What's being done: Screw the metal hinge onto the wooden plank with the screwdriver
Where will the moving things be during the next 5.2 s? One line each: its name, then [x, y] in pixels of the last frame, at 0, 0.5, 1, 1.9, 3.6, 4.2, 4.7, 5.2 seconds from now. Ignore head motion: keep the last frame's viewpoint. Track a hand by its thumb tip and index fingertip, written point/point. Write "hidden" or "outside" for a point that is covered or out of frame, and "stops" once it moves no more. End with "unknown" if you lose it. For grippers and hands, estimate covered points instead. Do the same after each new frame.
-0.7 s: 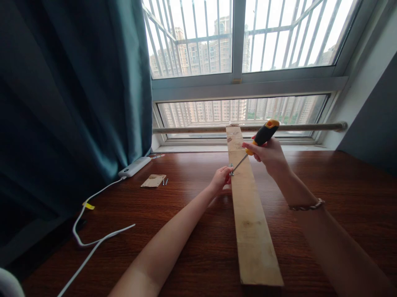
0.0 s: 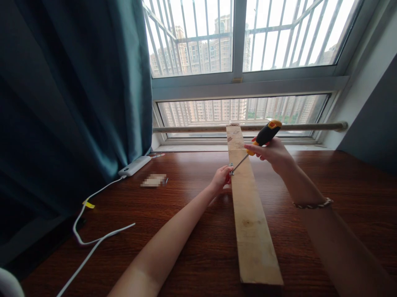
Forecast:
right hand: [246, 145]/[253, 146] [248, 146]/[253, 142] [247, 145]/[256, 136] [246, 142]/[261, 131] [244, 142]/[252, 142] [244, 145]/[255, 145] [249, 151]/[253, 142] [268, 130]/[272, 134]

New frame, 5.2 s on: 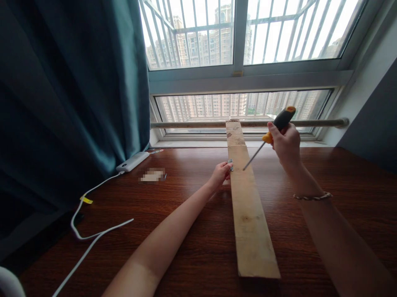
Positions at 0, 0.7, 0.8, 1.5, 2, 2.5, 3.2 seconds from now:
black and yellow screwdriver: [273, 132] [264, 174] [264, 174] [260, 171] stops
right hand: [268, 125]/[272, 129] [258, 170]/[263, 168] [258, 170]/[263, 168] [247, 154]/[251, 155] [233, 159]/[231, 162] [234, 160]/[237, 157] [229, 166]/[232, 166]

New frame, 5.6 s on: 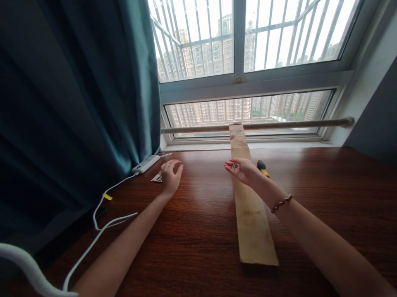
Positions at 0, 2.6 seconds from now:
small metal screws: [234, 167] [171, 178]
left hand: [182, 166]/[181, 164] [205, 175]/[204, 173]
right hand: [232, 158]/[234, 157] [262, 164]/[266, 151]

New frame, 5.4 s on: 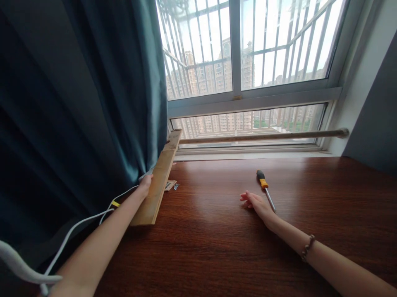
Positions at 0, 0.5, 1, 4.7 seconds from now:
black and yellow screwdriver: [264, 184] [264, 184] [264, 184] [181, 188]
right hand: [245, 190]/[241, 198] [245, 190]/[241, 198] [243, 194]/[241, 200] [272, 251]/[274, 263]

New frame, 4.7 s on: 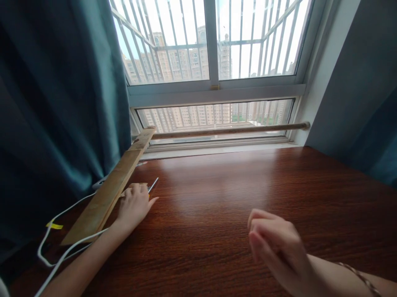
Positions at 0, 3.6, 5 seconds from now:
black and yellow screwdriver: [150, 193] [136, 207] [136, 207]
left hand: [159, 195]/[149, 186] [225, 249]/[218, 241] unknown

